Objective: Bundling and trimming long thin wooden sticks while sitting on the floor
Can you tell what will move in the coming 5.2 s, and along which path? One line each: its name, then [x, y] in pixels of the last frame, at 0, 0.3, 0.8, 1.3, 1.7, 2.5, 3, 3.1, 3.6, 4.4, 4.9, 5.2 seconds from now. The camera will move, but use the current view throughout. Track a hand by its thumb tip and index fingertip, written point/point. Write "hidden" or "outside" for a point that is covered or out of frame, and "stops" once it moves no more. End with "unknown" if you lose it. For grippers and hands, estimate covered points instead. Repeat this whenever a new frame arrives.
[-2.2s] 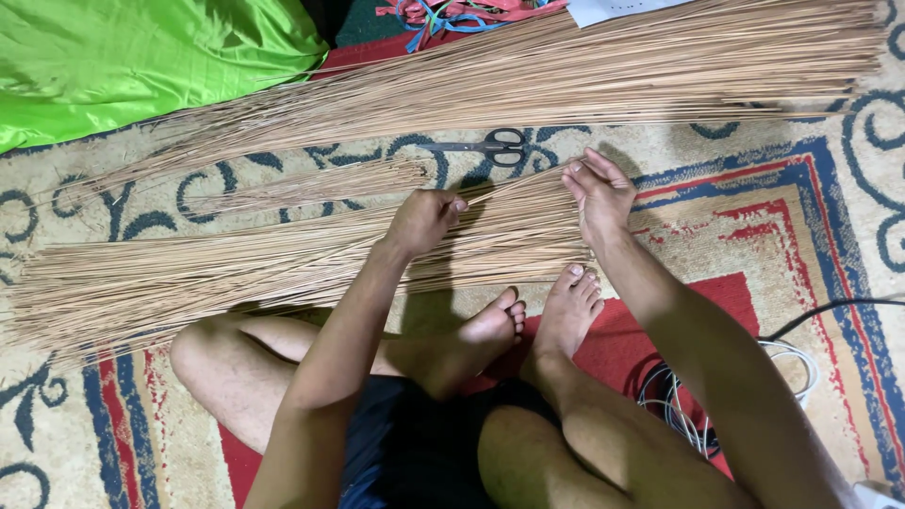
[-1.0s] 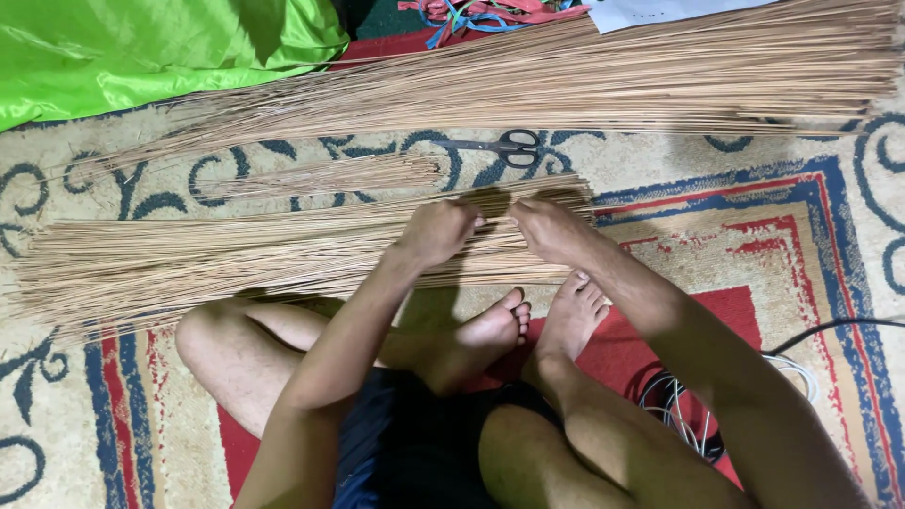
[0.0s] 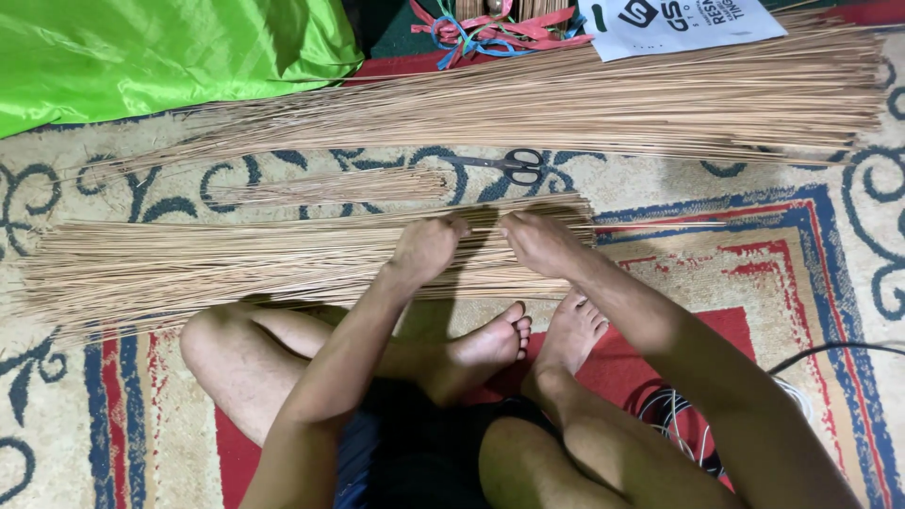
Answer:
black-handled scissors: [501, 164] [501, 164] [501, 164] [501, 164] [501, 164] [501, 164] [501, 164] [501, 164] [501, 164] [496, 166] [420, 171] [420, 177]
long thin wooden stick: [417, 229] [449, 226] [467, 234] [519, 240] [597, 237] [611, 250] [631, 246] [631, 243] [612, 249] [557, 236] [543, 247] [543, 247]
left hand: [448, 241]/[456, 240] [421, 241]/[427, 237] [442, 246]/[449, 242] [449, 248]/[456, 248] [418, 250]/[424, 247] [425, 258]/[434, 259] [387, 239]/[390, 240] [378, 225]/[378, 210] [414, 224]/[416, 206] [407, 213]/[411, 199] [407, 203]/[412, 189] [413, 201]/[420, 190]
right hand: [512, 242]/[506, 239] [527, 235]/[516, 231] [495, 242]/[486, 237] [491, 249]/[482, 244] [534, 242]/[528, 244] [484, 255]/[481, 262] [463, 240]/[461, 248] [463, 235]/[462, 243] [437, 227]/[440, 242] [516, 191]/[524, 180] [458, 195]/[464, 177] [451, 186]/[471, 175]

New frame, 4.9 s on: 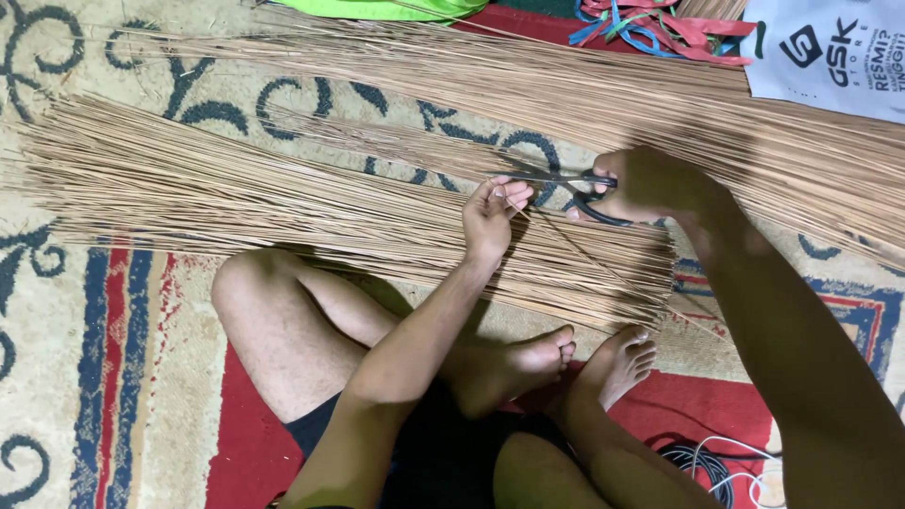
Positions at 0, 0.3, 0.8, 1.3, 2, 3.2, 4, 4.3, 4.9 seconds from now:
black-handled scissors: [554, 180] [544, 181] [541, 181] [537, 185] [589, 174] [611, 175] stops
long thin wooden stick: [636, 288] [635, 288] [633, 286] [636, 296] [656, 309] [705, 295] [552, 224] [548, 231] [413, 208]
left hand: [496, 190]/[508, 177] [503, 190]/[515, 180] [505, 190]/[517, 183] [500, 197]/[511, 188] [482, 199]/[492, 185] [524, 236]/[531, 236] [481, 228]/[478, 224] [519, 246]/[520, 245] [478, 223]/[473, 226]
right hand: [588, 220]/[594, 196] [571, 199]/[599, 195] [562, 198]/[581, 193] [551, 206]/[560, 187] [617, 187]/[622, 175] [585, 258]/[579, 260] [615, 255]/[608, 250] [590, 256]/[583, 253] [622, 264]/[613, 256]

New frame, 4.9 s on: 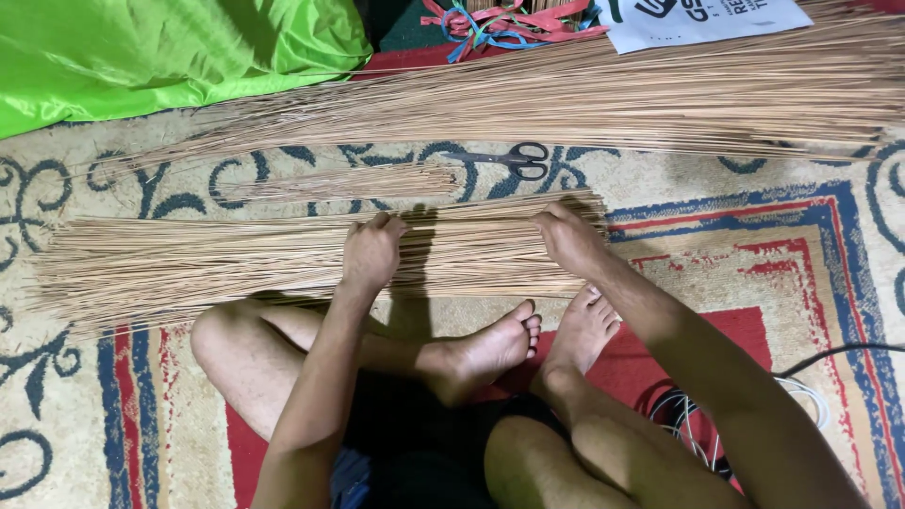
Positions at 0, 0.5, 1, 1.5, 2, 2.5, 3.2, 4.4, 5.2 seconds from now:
long thin wooden stick: hidden hidden hidden hidden hidden hidden hidden [453, 226] [435, 228]
left hand: [403, 231]/[402, 236] [413, 244]/[414, 241] [446, 309]/[448, 246] [442, 303]/[449, 241] [438, 260]/[429, 212] [374, 143]/[371, 139] [369, 134]/[370, 135] [418, 236]/[417, 239] [394, 238]/[392, 239]
right hand: [540, 230]/[532, 226] [541, 232]/[541, 231] [534, 305]/[517, 239] [547, 302]/[517, 237] [490, 241]/[478, 201] [446, 160]/[443, 143] [439, 154]/[433, 130] [496, 225]/[496, 222] [517, 222]/[518, 219]

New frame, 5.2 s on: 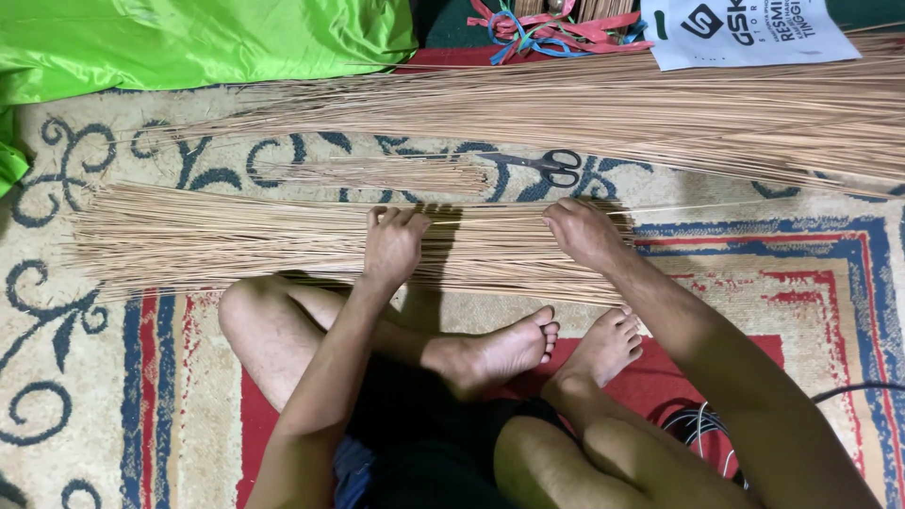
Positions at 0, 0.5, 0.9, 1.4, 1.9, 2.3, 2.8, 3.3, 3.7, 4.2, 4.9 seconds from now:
long thin wooden stick: [467, 221] [429, 216] [396, 217] [376, 224] [377, 229] [388, 219] [390, 223] [389, 223] [388, 223] [389, 222] [383, 211]
left hand: [426, 227]/[424, 227] [459, 232]/[465, 232] [460, 228]/[462, 232] [453, 233]/[452, 235] [503, 243]/[502, 244] [515, 228]/[513, 232] [525, 237]/[520, 237] [523, 240]/[521, 241] [522, 239]/[520, 240] [519, 233]/[518, 234] [512, 216]/[516, 215]
right hand: [548, 223]/[549, 220] [523, 230]/[523, 229] [531, 232]/[529, 230] [557, 234]/[554, 232] [536, 243]/[534, 241] [617, 230]/[613, 227] [621, 241]/[620, 239] [620, 244]/[621, 237] [620, 245]/[622, 240] [630, 241]/[628, 235] [634, 201]/[642, 193]

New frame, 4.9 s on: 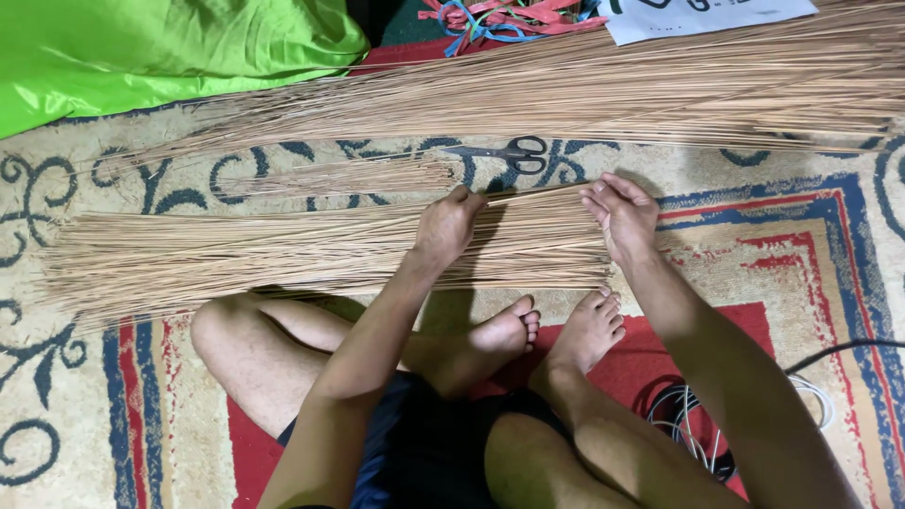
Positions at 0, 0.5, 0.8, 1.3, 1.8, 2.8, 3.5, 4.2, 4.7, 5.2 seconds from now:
long thin wooden stick: [346, 219] [300, 216] [272, 213] [272, 209] [342, 234] hidden hidden hidden hidden hidden
long thin wooden stick: hidden hidden hidden hidden hidden hidden hidden [435, 191] [469, 201] [473, 216]
left hand: [478, 211]/[482, 209] [474, 212]/[492, 197] [486, 207]/[493, 196] [484, 207]/[498, 190] [480, 239]/[489, 236] [456, 192]/[456, 191] [426, 148]/[424, 144] [399, 196]/[408, 194] [458, 214]/[459, 210] [459, 226]/[455, 223]
right hand: [597, 184]/[604, 175] [593, 181]/[604, 171] [602, 186]/[602, 178] [598, 186]/[602, 178] [597, 219]/[598, 216] [559, 184]/[563, 188] [482, 172]/[486, 170] [500, 188]/[499, 186] [493, 209]/[492, 206] [512, 216]/[516, 216]

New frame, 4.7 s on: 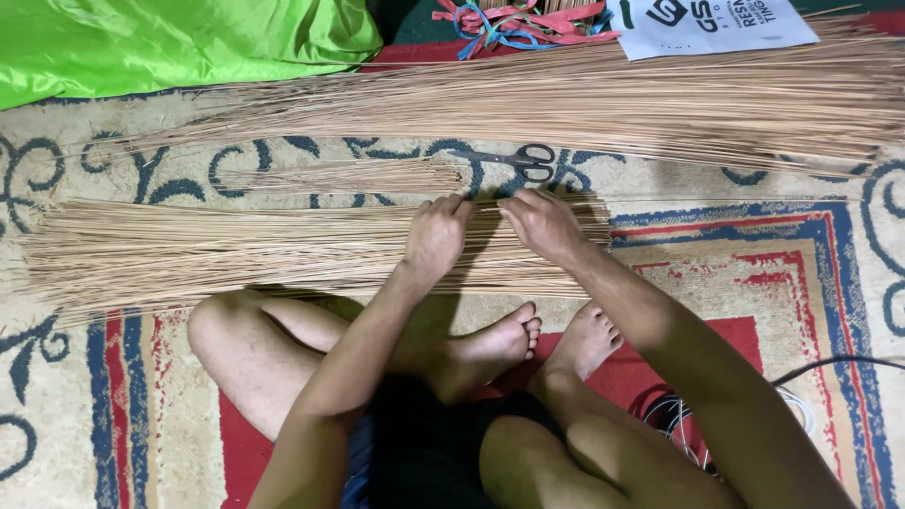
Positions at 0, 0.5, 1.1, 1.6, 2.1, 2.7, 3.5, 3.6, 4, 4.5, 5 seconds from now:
long thin wooden stick: [481, 204] [484, 219] [433, 219] [374, 220] [366, 227] [347, 236] [354, 238] [355, 238] [355, 237] [355, 224] [349, 223]
left hand: [469, 217]/[470, 212] [470, 228]/[466, 225] [452, 228]/[446, 227] [442, 226]/[440, 227] [446, 230]/[447, 234] [444, 238]/[454, 226] [443, 243]/[447, 239] [443, 243]/[446, 239] [445, 242]/[447, 238] [454, 227]/[452, 232] [453, 223]/[452, 226]
right hand: [504, 213]/[503, 210] [523, 221]/[526, 221] [550, 224]/[550, 225] [558, 227]/[560, 227] [552, 240]/[544, 231] [562, 236]/[547, 229] [550, 245]/[547, 239] [550, 247]/[546, 240] [556, 245]/[554, 237] [594, 197]/[588, 217] [646, 161]/[590, 201]

